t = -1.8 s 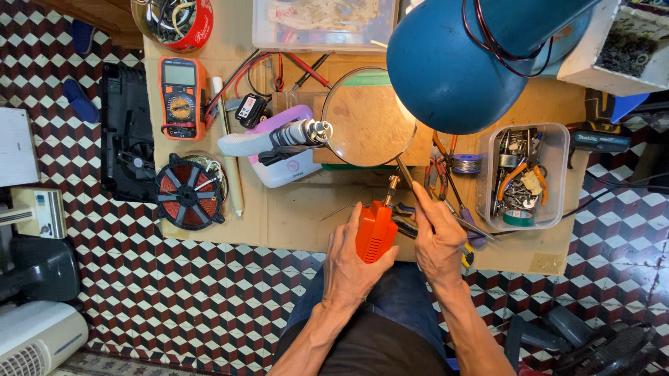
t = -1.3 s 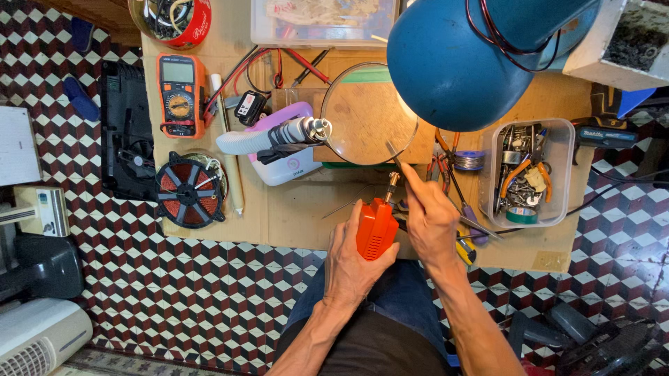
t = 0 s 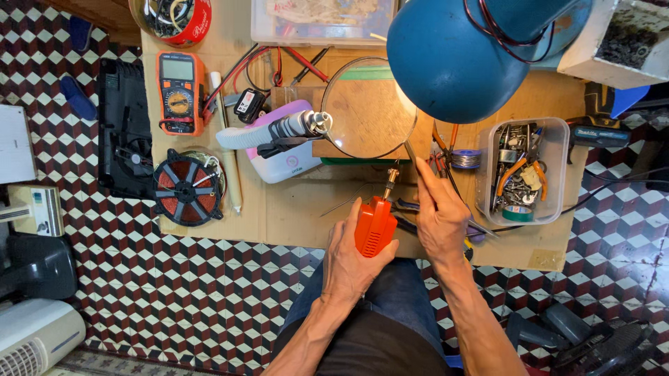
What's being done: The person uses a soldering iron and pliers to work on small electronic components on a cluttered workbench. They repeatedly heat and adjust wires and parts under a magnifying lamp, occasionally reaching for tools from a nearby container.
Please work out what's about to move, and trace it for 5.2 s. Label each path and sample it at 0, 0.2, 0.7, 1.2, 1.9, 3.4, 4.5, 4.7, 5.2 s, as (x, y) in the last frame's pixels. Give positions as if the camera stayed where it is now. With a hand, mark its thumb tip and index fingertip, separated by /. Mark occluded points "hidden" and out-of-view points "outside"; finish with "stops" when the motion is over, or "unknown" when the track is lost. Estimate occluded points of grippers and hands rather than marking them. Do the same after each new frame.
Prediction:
flat metal file: (411, 155) (408, 158) (409, 153) (408, 162) (424, 152) (420, 152) (416, 175) (411, 154) (404, 169)
left hand: (396, 245)/(356, 197) (397, 245)/(357, 198) (397, 246)/(358, 199) (397, 246)/(358, 198) (389, 247)/(363, 205) (351, 223)/(361, 219) (334, 207)/(367, 206) (336, 206)/(370, 209) (334, 209)/(371, 212)
right hand: (418, 185)/(419, 161) (415, 186)/(417, 163) (416, 180)/(417, 156) (416, 184)/(417, 160) (432, 177)/(433, 155) (424, 170)/(423, 145) (421, 198)/(424, 176) (414, 183)/(416, 162) (411, 196)/(413, 172)

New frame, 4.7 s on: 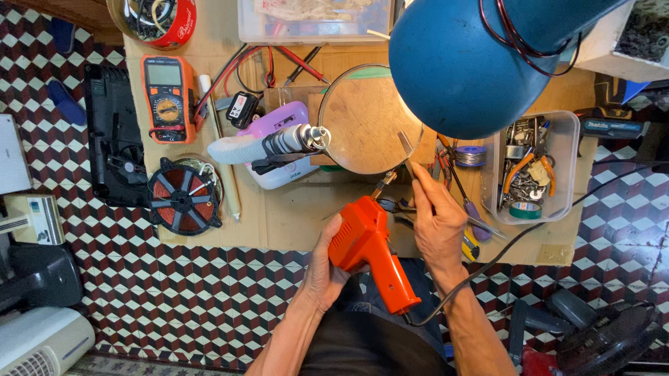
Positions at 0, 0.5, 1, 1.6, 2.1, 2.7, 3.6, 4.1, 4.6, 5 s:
orange soldering gun: (366, 241) (366, 243) (368, 240) (370, 239) (379, 240) (360, 266) (356, 227) (361, 229) stops
flat metal file: (409, 159) (402, 175) (401, 172) (401, 170) (446, 192) (503, 220) (433, 161) (411, 173) (406, 171) (404, 170)
left hand: (333, 217)/(369, 216) (332, 220)/(371, 220) (331, 222)/(357, 220) (334, 222)/(355, 222) (358, 240)/(360, 224) (385, 279)/(340, 245) (374, 243)/(340, 214) (375, 243)/(348, 215) (370, 241)/(351, 216) (368, 242)/(350, 218)
right hand: (414, 189)/(415, 166) (411, 202)/(412, 178) (410, 196)/(409, 172) (410, 196)/(409, 172) (424, 273)/(426, 253) (515, 255)/(497, 233) (442, 191)/(444, 167) (425, 203)/(422, 178) (420, 199)/(417, 174) (416, 196)/(413, 171)

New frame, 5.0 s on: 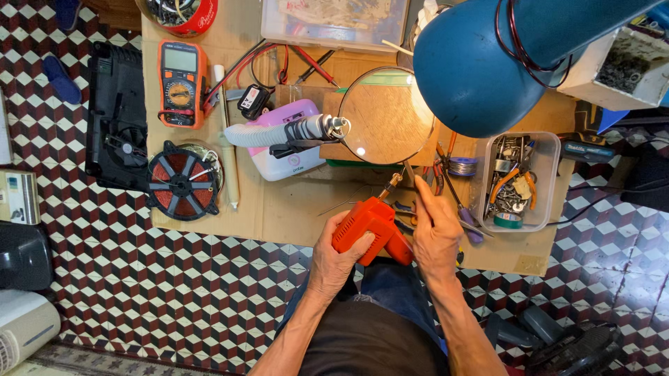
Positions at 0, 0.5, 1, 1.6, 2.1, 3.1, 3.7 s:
orange soldering gun: (367, 227) (368, 226) (371, 223) (371, 230) (367, 241) (376, 227) (375, 226)
flat metal file: (410, 174) (410, 173) (416, 137) (460, 116) (499, 97) (499, 97) hidden
left hand: (372, 238)/(355, 215) (374, 238)/(355, 214) (375, 234)/(358, 211) (368, 241)/(353, 217) (359, 248)/(346, 225) (368, 233)/(354, 212) (391, 241)/(356, 212)
right hand: (419, 199)/(419, 175) (418, 200)/(420, 178) (422, 176)/(425, 152) (439, 127)/(439, 112) (463, 147)/(450, 146) (446, 125)/(440, 123) (454, 131)/(457, 127)

